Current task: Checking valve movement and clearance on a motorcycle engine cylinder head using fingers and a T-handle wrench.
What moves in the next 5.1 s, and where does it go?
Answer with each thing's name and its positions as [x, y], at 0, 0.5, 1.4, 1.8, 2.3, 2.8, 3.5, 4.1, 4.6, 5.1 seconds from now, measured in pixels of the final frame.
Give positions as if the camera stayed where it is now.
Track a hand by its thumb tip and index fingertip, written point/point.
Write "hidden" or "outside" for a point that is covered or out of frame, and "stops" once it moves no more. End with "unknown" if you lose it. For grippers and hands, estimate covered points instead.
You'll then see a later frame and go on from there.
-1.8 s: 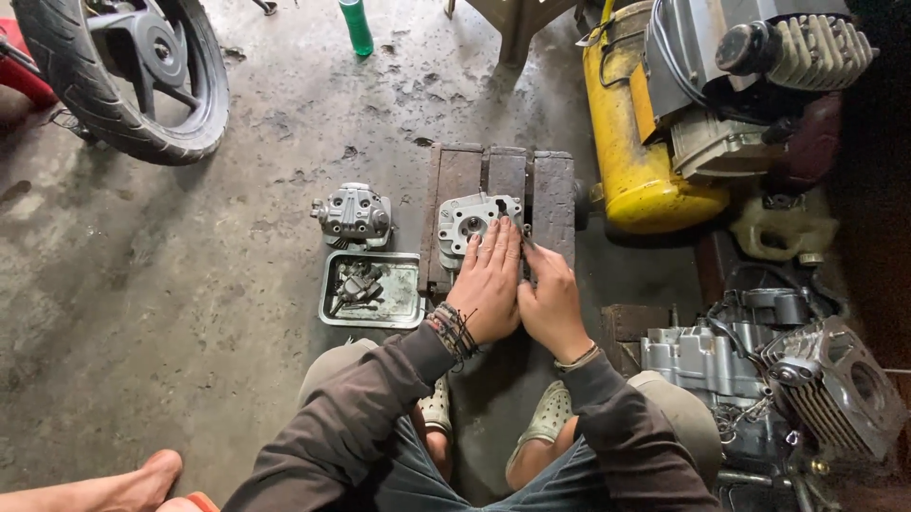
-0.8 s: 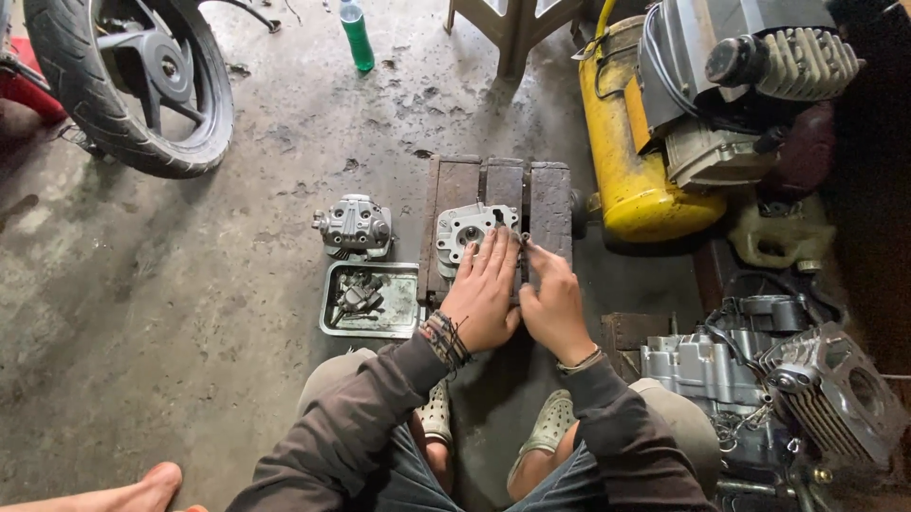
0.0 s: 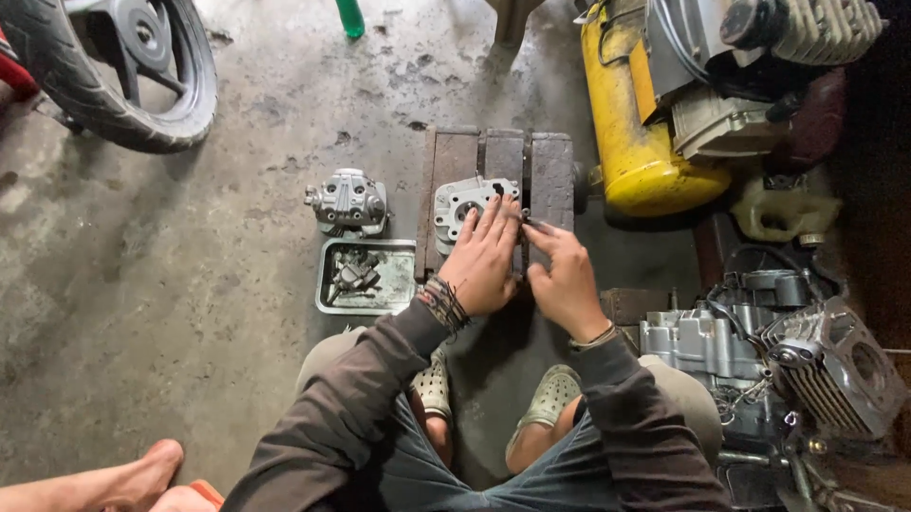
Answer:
left hand: [508, 279]/[514, 207] [489, 274]/[510, 212] [468, 226]/[508, 199] [508, 260]/[519, 206] [506, 274]/[518, 213] [509, 277]/[515, 219] [506, 262]/[513, 218] [513, 274]/[512, 212] [510, 268]/[507, 204] [492, 251]/[522, 198]
right hand: [535, 266]/[523, 223] [544, 258]/[527, 221] [533, 251]/[518, 224] [542, 254]/[521, 218] [544, 256]/[524, 215] [540, 260]/[525, 218] [529, 263]/[520, 225] [518, 276]/[522, 227] [519, 270]/[521, 222] [534, 260]/[521, 210]

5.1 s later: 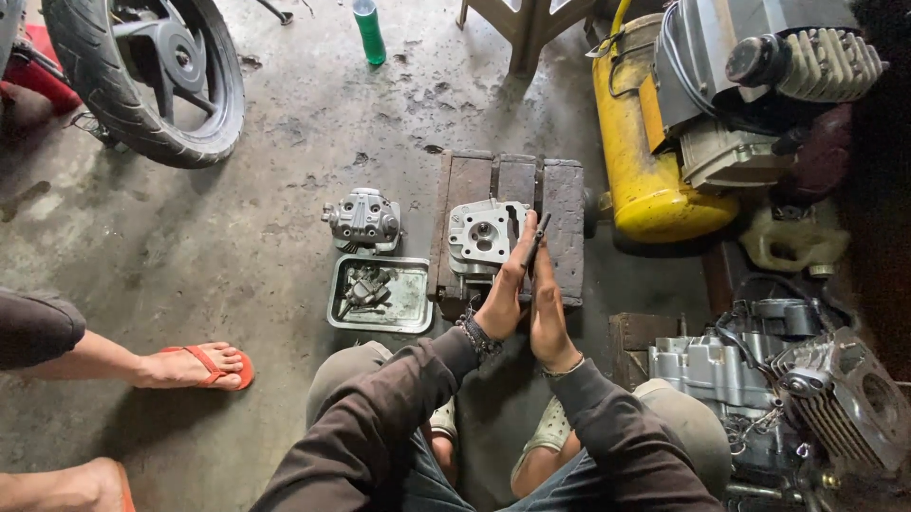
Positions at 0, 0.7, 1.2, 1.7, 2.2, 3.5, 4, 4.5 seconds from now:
left hand: [506, 268]/[535, 219] [535, 285]/[531, 220] [537, 299]/[531, 231] [535, 294]/[531, 229] [536, 297]/[533, 230] [539, 298]/[529, 239] [548, 302]/[530, 241] [540, 287]/[528, 233]

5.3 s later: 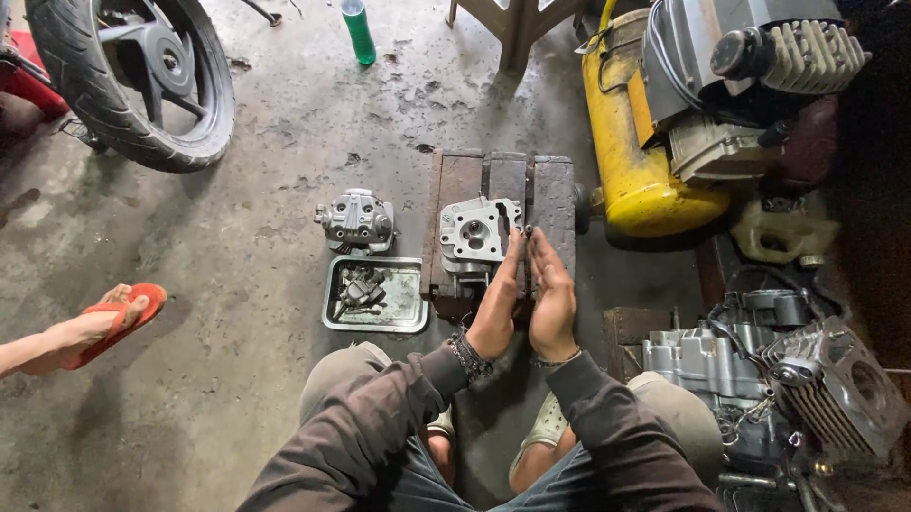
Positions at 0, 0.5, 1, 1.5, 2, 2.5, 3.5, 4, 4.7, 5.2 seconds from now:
left hand: [511, 282]/[519, 233] [494, 275]/[520, 230] [513, 299]/[526, 234] [523, 297]/[525, 227] [503, 276]/[510, 224] [519, 279]/[522, 227] [508, 277]/[516, 227] [516, 280]/[519, 225] [531, 304]/[528, 239] [499, 278]/[512, 231]
right hand: [545, 269]/[537, 231] [539, 281]/[531, 242] [538, 268]/[532, 234] [544, 266]/[528, 236] [533, 281]/[527, 242] [538, 284]/[530, 250] [535, 278]/[527, 242] [536, 279]/[528, 237] [546, 270]/[527, 233] [560, 277]/[540, 240]

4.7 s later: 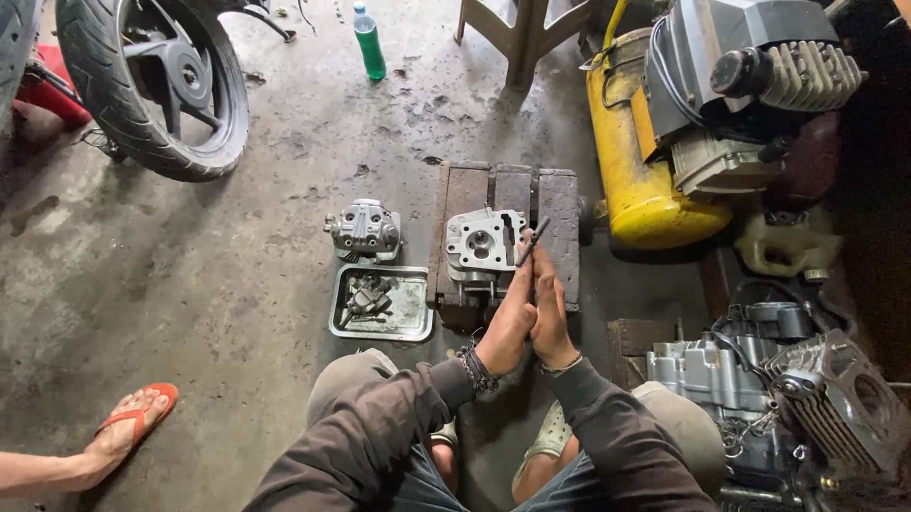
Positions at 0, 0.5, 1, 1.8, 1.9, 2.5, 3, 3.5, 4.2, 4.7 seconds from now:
left hand: [535, 308]/[533, 247] [504, 284]/[517, 239] [515, 280]/[528, 235] [502, 267]/[524, 228] [504, 274]/[526, 236] [513, 286]/[526, 239] [514, 285]/[524, 238] [500, 285]/[519, 251] [508, 287]/[526, 240] [500, 269]/[526, 231]
right hand: [550, 276]/[532, 241] [564, 284]/[544, 248] [552, 285]/[534, 249] [565, 290]/[542, 248] [570, 287]/[546, 246] [565, 265]/[548, 230] [553, 273]/[542, 238] [558, 267]/[539, 230] unknown

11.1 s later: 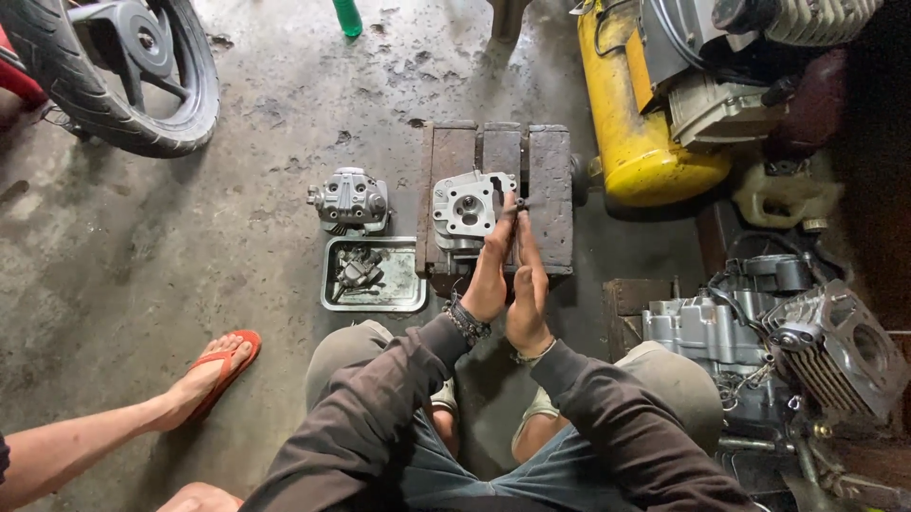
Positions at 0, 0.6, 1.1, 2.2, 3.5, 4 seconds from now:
right hand: [527, 262]/[521, 217] [527, 262]/[523, 214] [527, 258]/[524, 207] [527, 253]/[523, 208] [565, 243]/[554, 196] [558, 242]/[546, 195]

